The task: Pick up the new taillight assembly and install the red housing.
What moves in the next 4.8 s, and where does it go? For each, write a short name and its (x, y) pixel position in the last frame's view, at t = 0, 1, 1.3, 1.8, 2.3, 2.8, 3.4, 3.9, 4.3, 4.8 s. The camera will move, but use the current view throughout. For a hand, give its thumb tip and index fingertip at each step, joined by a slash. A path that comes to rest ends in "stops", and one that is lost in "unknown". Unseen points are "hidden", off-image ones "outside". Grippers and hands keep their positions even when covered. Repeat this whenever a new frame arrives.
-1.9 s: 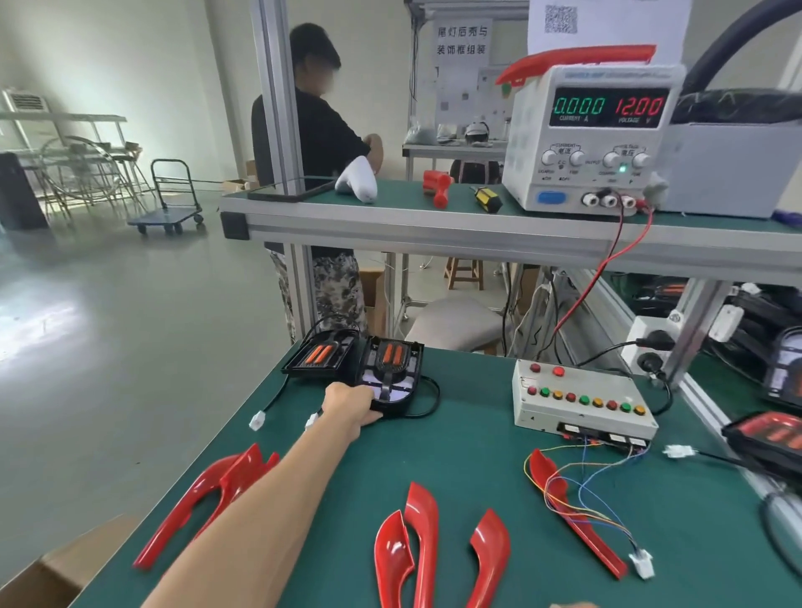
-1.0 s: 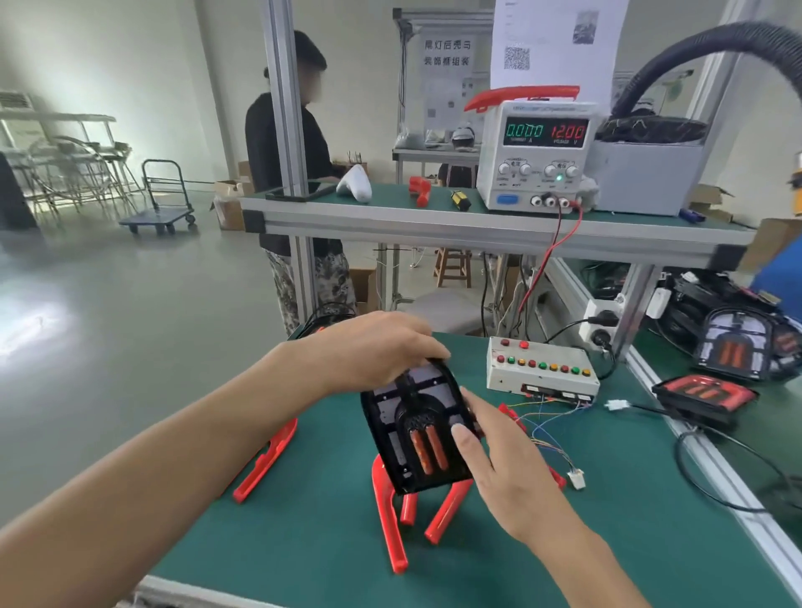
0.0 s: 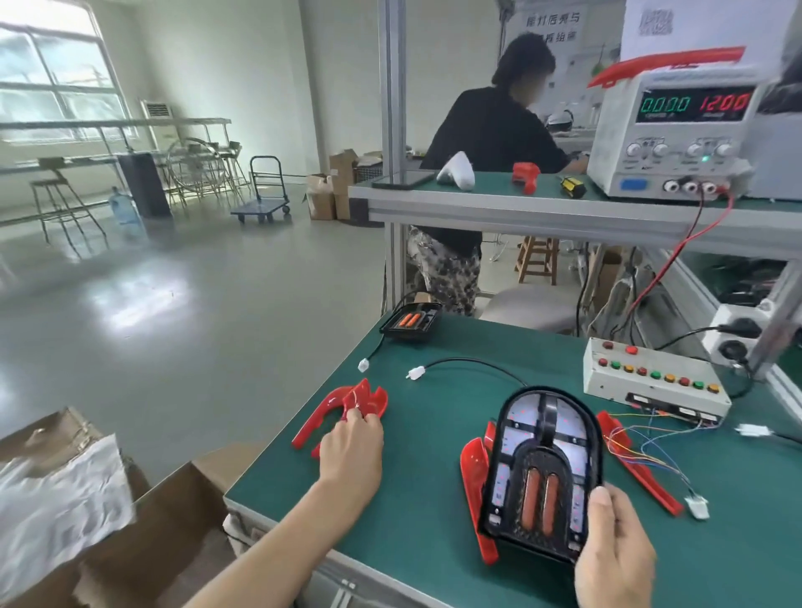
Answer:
black taillight assembly with cable: (543, 474) (536, 472) (538, 473) (537, 472) (540, 470) (538, 472) (532, 476) (523, 481) (534, 424) (562, 437)
curved red housing piece: (357, 404) (455, 434) (485, 444) (495, 442) (493, 443) (487, 446) (488, 451) (475, 471) (487, 426) (509, 439)
left hand: (371, 441)/(367, 425) (441, 434)/(448, 438) (485, 452)/(484, 451) (515, 458)/(494, 473) (513, 471)/(499, 485) (511, 479)/(493, 471) (509, 459)/(503, 409) (503, 467)/(509, 443) (506, 414)/(517, 415) (536, 421)/(546, 424)
right hand: (601, 498)/(582, 488) (590, 488)/(572, 488) (589, 490)/(570, 487) (585, 488)/(567, 482) (592, 493)/(570, 484) (591, 494)/(568, 480) (577, 493)/(559, 485) (575, 491)/(551, 479) (573, 485)/(562, 470) (556, 487)/(553, 485)

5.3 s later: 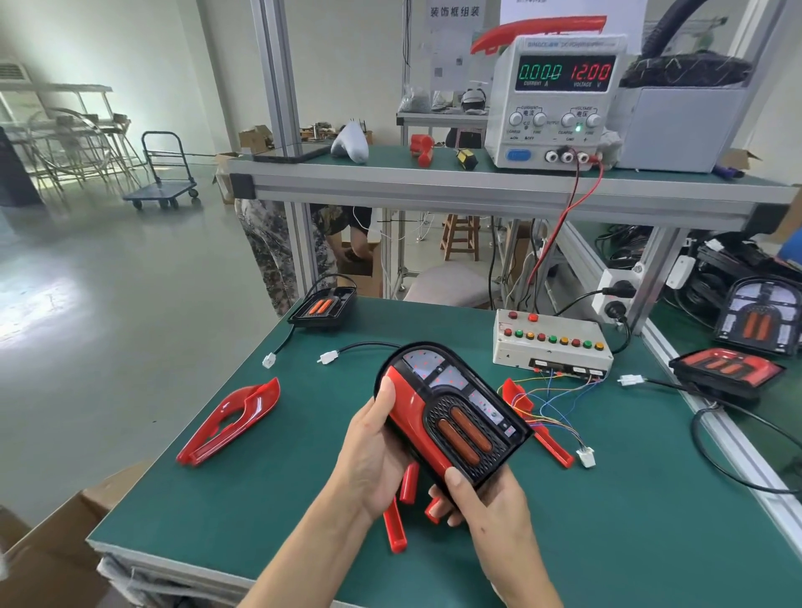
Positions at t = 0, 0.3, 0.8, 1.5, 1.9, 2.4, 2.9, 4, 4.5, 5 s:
black taillight assembly with cable: (451, 416) (451, 416) (451, 418) (450, 419) (449, 420) (456, 415) (461, 413) (413, 393) (423, 403) (429, 409)
curved red housing piece: (417, 424) (418, 424) (417, 426) (415, 426) (413, 427) (422, 422) (426, 418) (382, 400) (389, 407) (397, 412)
curved red housing piece: (539, 427) (539, 427) (539, 427) (539, 427) (539, 427) (539, 427) (539, 427) (539, 427) (530, 416) (572, 437)
left hand: (389, 377)/(427, 382) (389, 381)/(422, 385) (390, 381)/(422, 386) (400, 381)/(426, 384) (398, 379)/(426, 381) (426, 405)/(433, 392) (448, 430)/(435, 418) (412, 410)/(415, 392) (415, 415)/(417, 398) (427, 424)/(421, 406)
right hand: (443, 474)/(453, 460) (441, 476)/(453, 460) (443, 475)/(454, 460) (441, 478)/(452, 456) (439, 483)/(451, 454) (453, 470)/(456, 458) (455, 465)/(458, 450) (521, 445)/(504, 446) (532, 427)/(544, 427) (582, 457)/(568, 461)

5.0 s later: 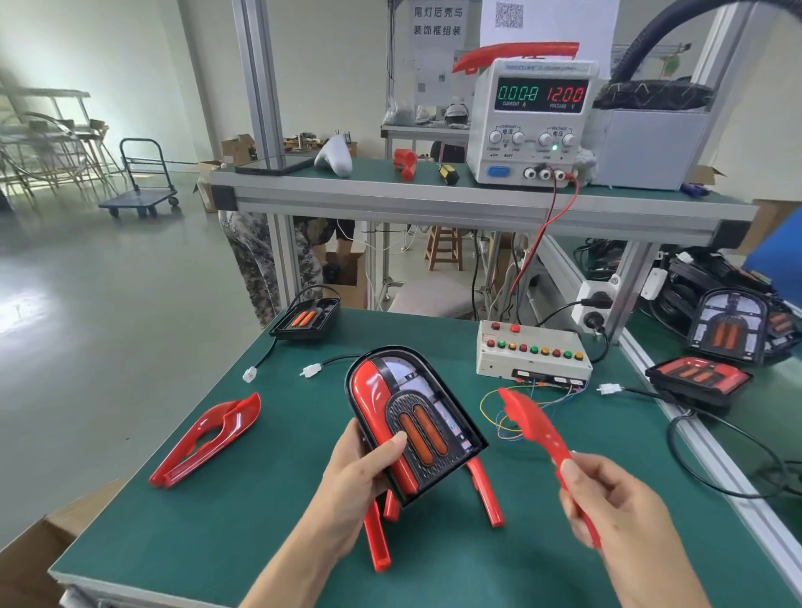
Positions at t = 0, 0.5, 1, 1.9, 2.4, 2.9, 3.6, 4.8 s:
black taillight assembly with cable: (412, 422) (432, 449) (432, 449) (435, 448) (436, 466) (437, 465) (434, 465) (425, 474)
curved red housing piece: (380, 426) (402, 447) (403, 448) (401, 447) (401, 473) (402, 474) (398, 476) (391, 483)
curved red housing piece: (551, 451) (470, 419) (463, 417) (470, 425) (471, 442) (474, 444) (473, 447) (461, 454)
left hand: (410, 439)/(404, 420) (434, 470)/(424, 442) (435, 473)/(425, 437) (436, 469)/(429, 437) (420, 385)/(411, 389) (433, 379)/(409, 398) (430, 378)/(409, 396) (428, 386)/(416, 405)
right hand: (563, 468)/(549, 473) (473, 431)/(476, 422) (468, 438)/(478, 419) (484, 438)/(458, 467) (484, 467)/(460, 472) (483, 469)/(460, 468) (483, 481)/(451, 479) (473, 500)/(451, 475)

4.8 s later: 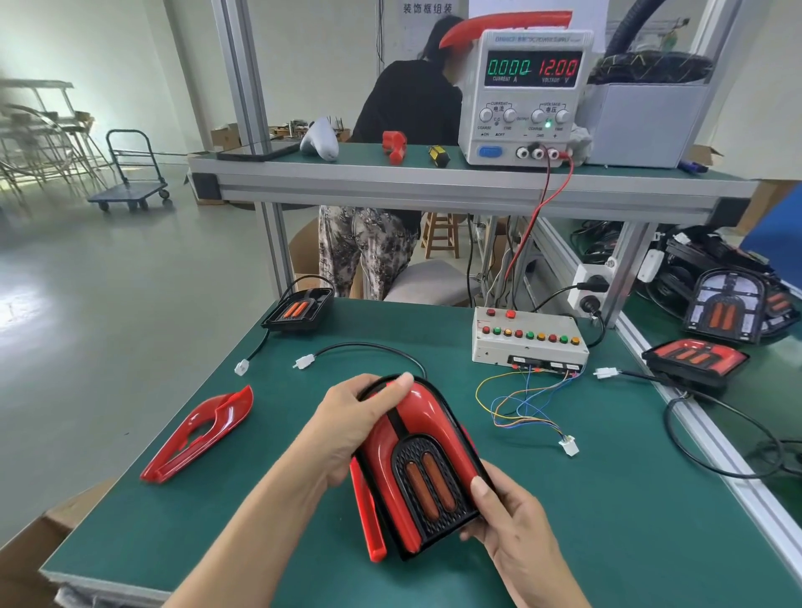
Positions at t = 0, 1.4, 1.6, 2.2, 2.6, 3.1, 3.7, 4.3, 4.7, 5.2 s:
black taillight assembly with cable: (419, 464) (431, 498) (432, 495) (443, 489) (442, 488) (447, 488) (448, 477) (482, 461) (631, 496) (666, 510)
curved red housing piece: (385, 474) (392, 503) (395, 498) (408, 495) (409, 494) (413, 489) (414, 479) (452, 459) (607, 480) (640, 486)
curved red housing piece: (451, 445) (459, 484) (461, 483) (477, 485) (476, 482) (481, 475) (485, 460) (529, 444) (675, 481) (712, 497)
left hand: (420, 375)/(409, 394) (438, 408)/(432, 422) (438, 417)/(435, 421) (457, 424)/(449, 420) (454, 415)/(452, 418) (465, 442)/(455, 417) (448, 417)/(438, 398) (471, 392)/(463, 385) (463, 368)/(467, 387) (351, 408)/(347, 416)
right hand: (469, 489)/(446, 464) (441, 429)/(429, 447) (444, 429)/(430, 447) (460, 419)/(433, 420) (463, 421)/(440, 437) (465, 443)/(447, 434) (483, 476)/(464, 475) (530, 491)/(506, 480) (674, 550)/(653, 562) (697, 545)/(694, 579)

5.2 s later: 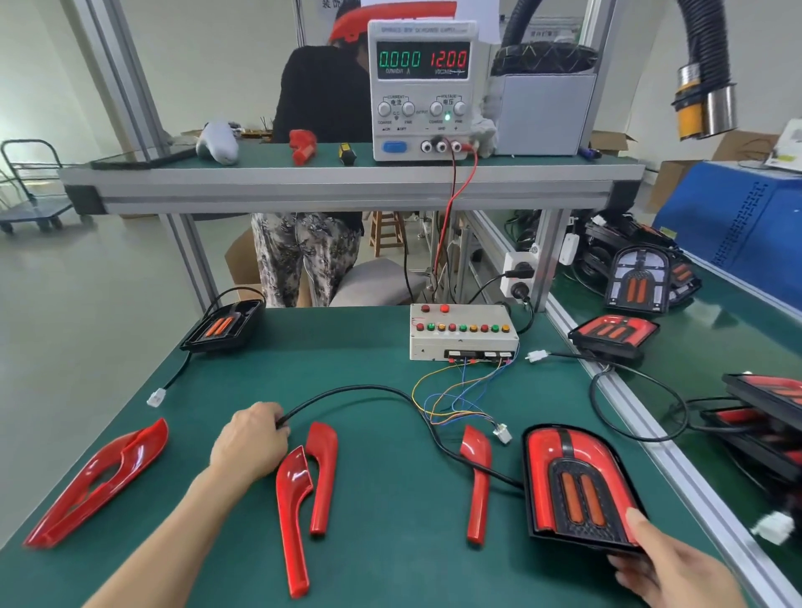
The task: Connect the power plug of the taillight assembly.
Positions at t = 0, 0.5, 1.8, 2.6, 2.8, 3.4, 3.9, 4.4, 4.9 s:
black taillight assembly with cable: (581, 489) (601, 485) (601, 485) (601, 485) (601, 485) (601, 485) (601, 485) (601, 485) (595, 487)
curved red housing piece: (541, 476) (561, 467) stops
curved red housing piece: (610, 475) (614, 459) (614, 459) (614, 459) (614, 459) (614, 459) (614, 459) (614, 459) (625, 471)
white test connector with colored wires: (503, 434) (503, 434) (513, 435) (483, 374) (482, 375) (488, 383) (489, 387) (475, 389) (483, 371)
left hand: (280, 427)/(275, 436) (362, 405)/(369, 403) (511, 430)/(493, 423) (479, 370)/(481, 383) (477, 370)/(482, 382) (479, 381)/(488, 390) (478, 382)/(490, 387) (459, 390)/(468, 405) (461, 389)/(468, 350)
right hand: (615, 515)/(615, 549) (615, 479)/(617, 448) (609, 450)/(555, 456) (505, 381)/(502, 384) (502, 382)/(500, 385) (506, 390)/(502, 387) (503, 390)/(500, 391) (639, 416)/(625, 441) (615, 519)/(624, 544)

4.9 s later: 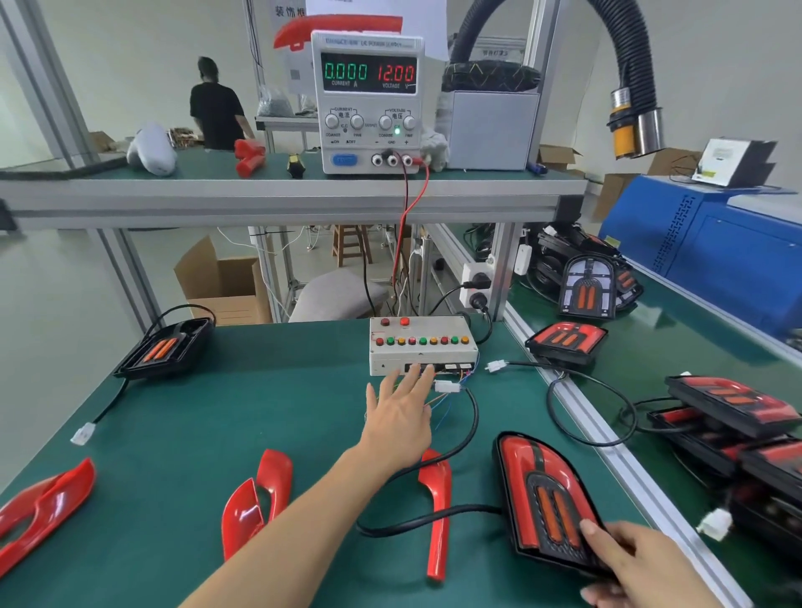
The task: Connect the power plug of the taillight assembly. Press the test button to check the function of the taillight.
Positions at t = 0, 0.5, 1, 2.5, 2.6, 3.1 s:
black taillight assembly with cable: (551, 504) (549, 482) (501, 437) stops
curved red housing piece: (519, 491) (513, 471) (471, 414) stops
curved red housing piece: (576, 490) (581, 462) (535, 413) stops
white test connector with colored wires: (442, 386) (444, 404) (432, 407) stops
left hand: (421, 405)/(427, 365) (427, 398)/(434, 407) (370, 361)/(380, 336) (371, 364)/(379, 342) (372, 369)/(386, 338) (385, 371)/(400, 335)
right hand: (573, 531)/(582, 555) (581, 500)/(557, 511) (536, 494)/(527, 464) (536, 493)/(529, 457) stops

